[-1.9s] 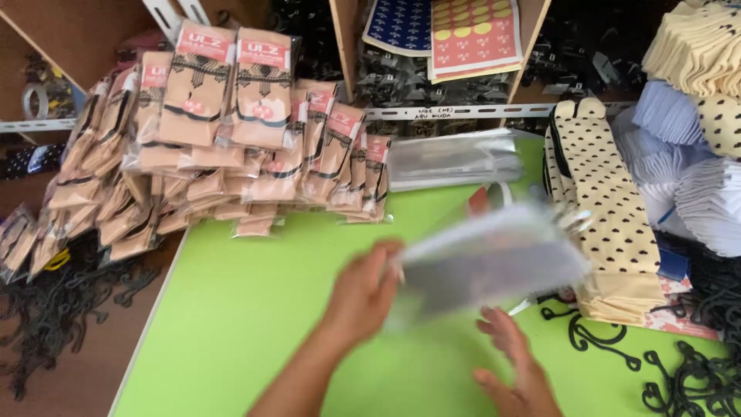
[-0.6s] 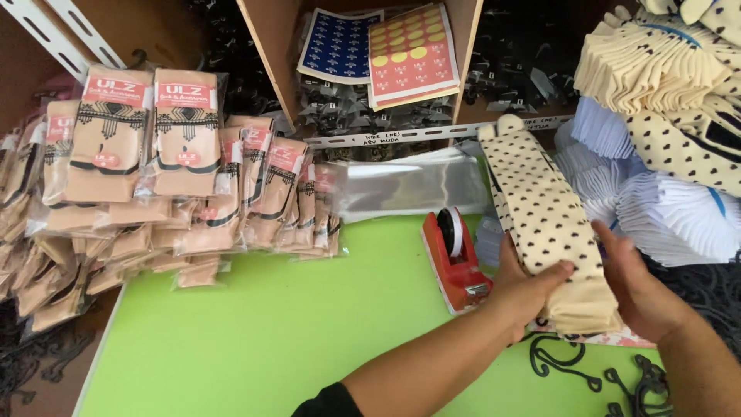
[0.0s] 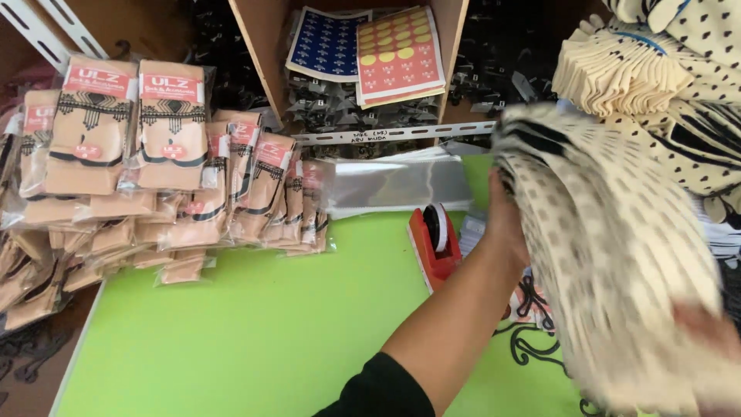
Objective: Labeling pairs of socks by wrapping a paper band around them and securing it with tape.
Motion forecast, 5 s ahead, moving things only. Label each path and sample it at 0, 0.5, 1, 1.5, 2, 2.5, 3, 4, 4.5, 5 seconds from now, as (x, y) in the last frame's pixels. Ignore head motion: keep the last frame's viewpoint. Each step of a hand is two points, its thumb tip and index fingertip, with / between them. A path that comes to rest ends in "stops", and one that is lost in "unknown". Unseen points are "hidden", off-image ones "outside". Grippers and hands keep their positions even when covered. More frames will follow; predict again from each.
stack of cream heart-print socks: (614, 255) (379, 341) (379, 368) (361, 371) (367, 285) stops
pair of cream heart-print socks: hidden hidden hidden hidden (366, 311) (367, 288) (384, 340) (377, 391) (379, 383) (377, 408)
black plastic hook: hidden hidden hidden hidden hidden hidden hidden hidden (524, 292) (423, 330)
left hand: (496, 170)/(533, 192) (330, 236)/(348, 236) (369, 318)/(356, 279) (331, 293)/(342, 275) (425, 398)/(403, 324) outside/(413, 347) (365, 321)/(371, 311) (347, 343)/(339, 306) (334, 320)/(334, 301) (403, 354)/(397, 352)
right hand: (519, 381)/(521, 336) outside/(426, 388) (452, 356)/(444, 335) (356, 297)/(392, 257) (373, 225)/(385, 201) (384, 226)/(381, 222) (426, 339)/(419, 323) (530, 330)/(528, 315) (525, 307)/(544, 301) (424, 337)/(420, 321)

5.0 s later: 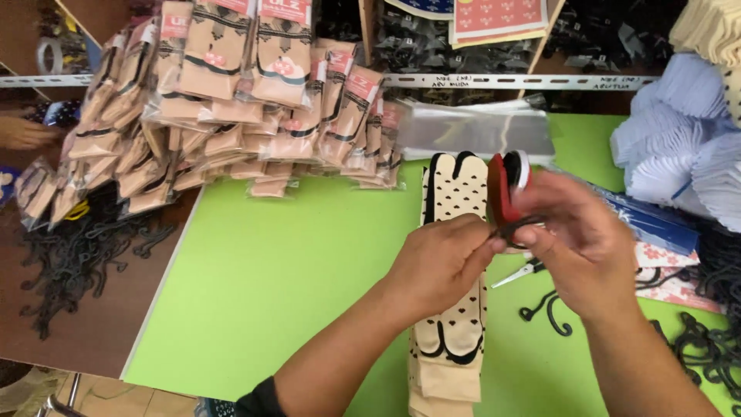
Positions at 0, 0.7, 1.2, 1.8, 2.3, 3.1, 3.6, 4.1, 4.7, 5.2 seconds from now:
pair of cream heart-print socks: (452, 303) (451, 286) (465, 305) (463, 311) (453, 302) (449, 300) (449, 300) (449, 300) (454, 299) (458, 298)
black plastic hook: (518, 228) (467, 202) (458, 230) (470, 239) (466, 225) (460, 219) (460, 219) (460, 219) (460, 219) (465, 222)
blue paper sock band: hidden hidden hidden hidden hidden (595, 210) (613, 218) (453, 268) (455, 263) (467, 266)
left hand: (495, 247)/(485, 250) (441, 232)/(425, 206) (472, 264)/(459, 244) (472, 267)/(465, 250) (446, 250)/(445, 243) (416, 241)/(407, 219) (402, 254)/(406, 240) (418, 275)/(420, 268) (426, 266)/(421, 258) (435, 271)/(435, 236)
right hand: (518, 234)/(516, 220) (474, 214)/(468, 207) (472, 235)/(461, 230) (504, 240)/(484, 239) (562, 216)/(544, 201) (610, 202)/(619, 197) (597, 247)/(587, 238) (503, 300)/(488, 248) (481, 275)/(479, 256) (496, 272)/(495, 249)

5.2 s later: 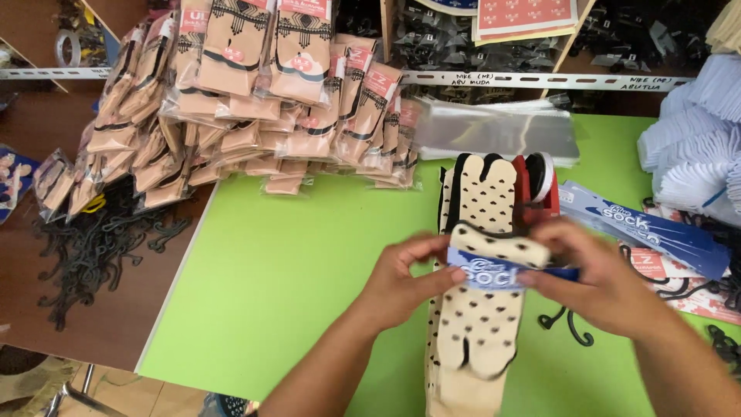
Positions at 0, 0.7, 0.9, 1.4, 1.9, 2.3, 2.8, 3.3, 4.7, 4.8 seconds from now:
pair of cream heart-print socks: (483, 307) (485, 267) (485, 255) (478, 260) (475, 258) (476, 257) (475, 249) (358, 249) (354, 257) (354, 257)
pair of cream heart-print socks: hidden hidden hidden hidden hidden hidden hidden (478, 259) (463, 321) (463, 321)
black plastic hook: (492, 228) (479, 364) (471, 359) (469, 362) (468, 363) (470, 361) (475, 353) (377, 186) (374, 195) (374, 195)
black plastic hook: (567, 322) (567, 322) (567, 322) (567, 322) (567, 322) (567, 322) (567, 322) (567, 322) (549, 325) (548, 317)
blue paper sock band: (489, 272) (478, 307) (474, 297) (474, 308) (473, 309) (474, 308) (468, 298) (361, 213) (360, 223) (360, 223)
left hand: (461, 279)/(460, 242) (458, 327)/(466, 300) (456, 312)/(462, 277) (467, 322)/(475, 295) (465, 321)/(472, 299) (466, 320)/(475, 296) (433, 268)/(465, 277) (353, 232)/(348, 224) (490, 311)/(494, 274) (481, 292)/(481, 266)
right hand: (524, 282)/(522, 257) (516, 310)/(495, 292) (488, 316)/(485, 284) (528, 242)/(557, 214) (587, 218)/(586, 220) (532, 281)/(522, 253) (515, 322)/(480, 301) (501, 172)/(500, 156) (545, 310)/(560, 325) (549, 307)/(575, 330)

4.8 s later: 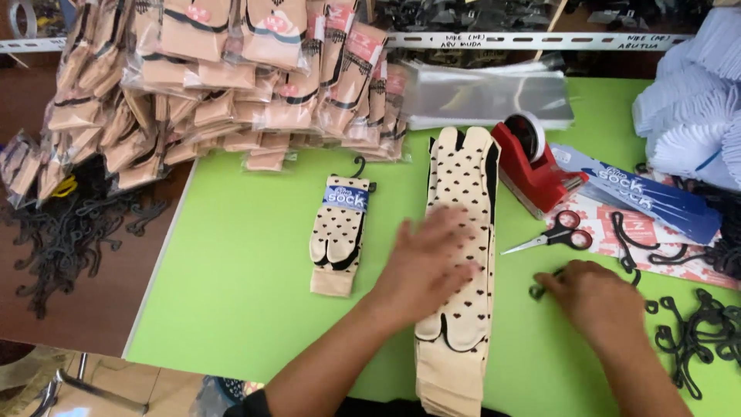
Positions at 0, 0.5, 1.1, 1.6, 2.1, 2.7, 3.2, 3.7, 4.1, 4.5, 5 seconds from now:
pair of cream heart-print socks: (456, 295) (458, 300) (479, 314) (460, 286) (461, 295) (461, 295) (463, 297) (482, 263) (475, 231) (471, 221) (467, 229)
black plastic hook: (540, 288) (549, 239) (484, 250) (478, 208) (479, 208) (479, 208) (479, 208) (496, 315) (473, 332) (465, 333) (463, 331)
blue paper sock band: hidden hidden hidden (612, 181) (647, 133) (470, 253) (471, 258) (480, 225) (463, 269) (466, 277) (467, 275)
left hand: (472, 266)/(472, 239) (452, 243)/(426, 250) (485, 265)/(474, 255) (444, 239)/(434, 209) (460, 290)/(455, 243) (420, 248)/(399, 203) (446, 260)/(432, 244) (448, 251)/(460, 234) (444, 295)/(454, 272) (453, 295)/(467, 267) (452, 291)/(462, 272)
right hand: (541, 278)/(566, 300) (556, 251)/(547, 226) (516, 243)/(492, 241) (617, 187)/(631, 173) (658, 182)/(654, 180) (515, 266)/(498, 246) (492, 263)/(497, 227) (516, 285)/(523, 279) (517, 283)/(492, 274) (479, 288)/(471, 262) (577, 186)/(571, 184)

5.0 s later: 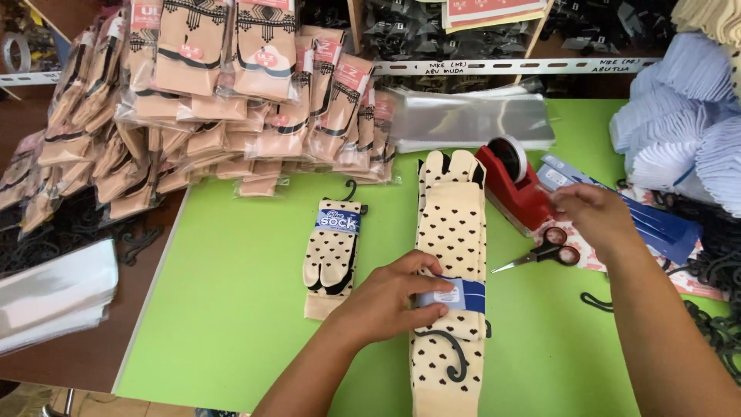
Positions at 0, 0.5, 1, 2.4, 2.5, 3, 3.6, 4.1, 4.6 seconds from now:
pair of cream heart-print socks: (454, 249) (453, 249) (446, 245) (303, 232) stops
pair of cream heart-print socks: hidden hidden hidden (465, 222) (464, 241) (454, 302) (454, 302) (472, 313) (472, 320)
black plastic hook: (454, 351) (457, 349) (464, 331) (355, 181) stops
black plastic hook: (596, 302) (596, 302) (596, 302) (596, 302) (596, 302) (596, 302) (588, 309) (525, 231) (480, 257)
blue paper sock band: (455, 294) (455, 294) (441, 280) (327, 209) stops
left hand: (442, 310)/(451, 291) (445, 313)/(454, 288) (392, 261)/(433, 264) (460, 278)/(466, 263) (452, 250)/(427, 208) (441, 279)/(467, 233) (444, 257)/(431, 225) (477, 275)/(466, 268) (472, 274)/(468, 266)
right hand: (559, 202)/(553, 200) (511, 274)/(493, 231) (497, 301)/(456, 279) (492, 143)/(494, 112) (509, 177)/(510, 151) (474, 371)/(466, 371) (601, 322)/(605, 319) (539, 248)/(529, 230) (506, 253)/(486, 253)

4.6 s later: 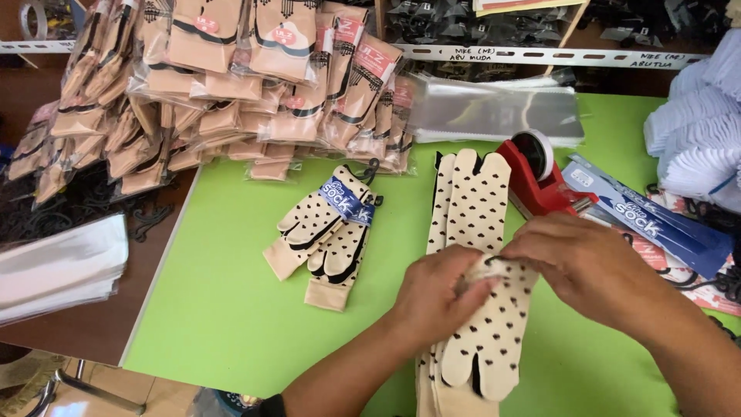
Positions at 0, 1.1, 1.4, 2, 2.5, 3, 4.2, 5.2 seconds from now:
pair of cream heart-print socks: (489, 327) (472, 310) (479, 304) (479, 304) (470, 321) (474, 279) (459, 264) (462, 270)
black plastic hook: (500, 259) (487, 228) (483, 228) (483, 228) (483, 228) (472, 350) stops
blue paper sock band: hidden (627, 224) (542, 293) (470, 274) (472, 273) (472, 290) (468, 298) (464, 300)
left hand: (490, 277)/(486, 267) (453, 277)/(437, 241) (493, 363)/(491, 299) (426, 269)/(435, 263) (452, 279)/(440, 266) (444, 299)/(463, 290) (449, 310)/(465, 291) (454, 317)/(461, 294)
right hand: (527, 257)/(506, 255) (638, 207)/(648, 212) (558, 314)/(539, 287) (516, 286)/(500, 271) (485, 283)/(497, 254) (512, 325)/(495, 316) (479, 327)/(463, 250) (572, 241)/(570, 243)

